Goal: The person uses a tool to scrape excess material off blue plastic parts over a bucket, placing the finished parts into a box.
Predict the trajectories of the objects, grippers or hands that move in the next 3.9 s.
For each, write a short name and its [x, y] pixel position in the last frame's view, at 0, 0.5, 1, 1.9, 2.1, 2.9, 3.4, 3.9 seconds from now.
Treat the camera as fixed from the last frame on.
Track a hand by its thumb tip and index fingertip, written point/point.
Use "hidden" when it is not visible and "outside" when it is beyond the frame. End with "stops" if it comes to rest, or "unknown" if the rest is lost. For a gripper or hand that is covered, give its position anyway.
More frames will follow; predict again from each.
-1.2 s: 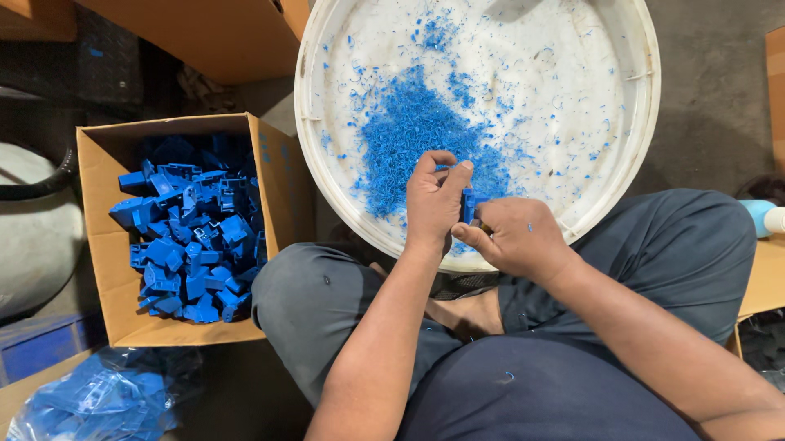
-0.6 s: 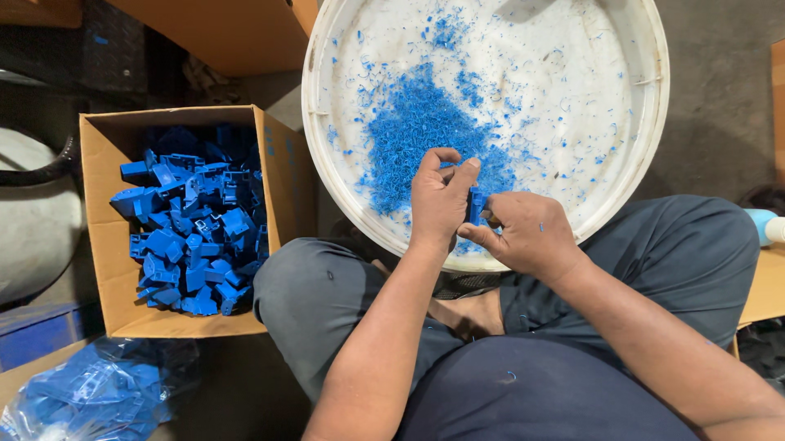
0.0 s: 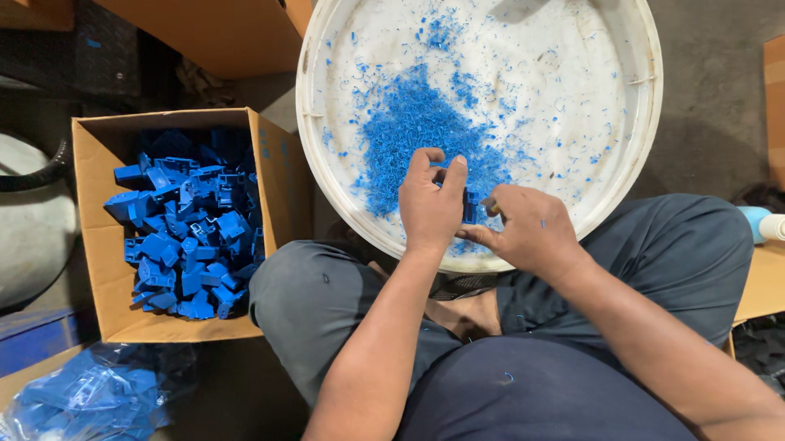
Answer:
blue plastic part: [470, 206] [471, 207] [471, 198] [479, 198] [480, 197] [480, 198] [476, 189] [477, 177]
small yellow-handled scraping tool: [487, 209] [486, 211] [503, 194] [505, 188] [502, 192] [497, 196] [495, 199] [496, 192]
left hand: [462, 160]/[447, 158] [461, 162]/[440, 159] [461, 156]/[465, 172] [469, 158]/[478, 181] [471, 159]/[480, 182] [475, 160]/[472, 191] [468, 159]/[472, 174] [471, 183]/[467, 183]
right hand: [460, 235]/[493, 213] [460, 233]/[491, 216] [484, 202]/[492, 195] [473, 230]/[508, 188] [471, 231]/[505, 193] [465, 231]/[503, 205] [476, 210]/[502, 214] [467, 209]/[495, 201]

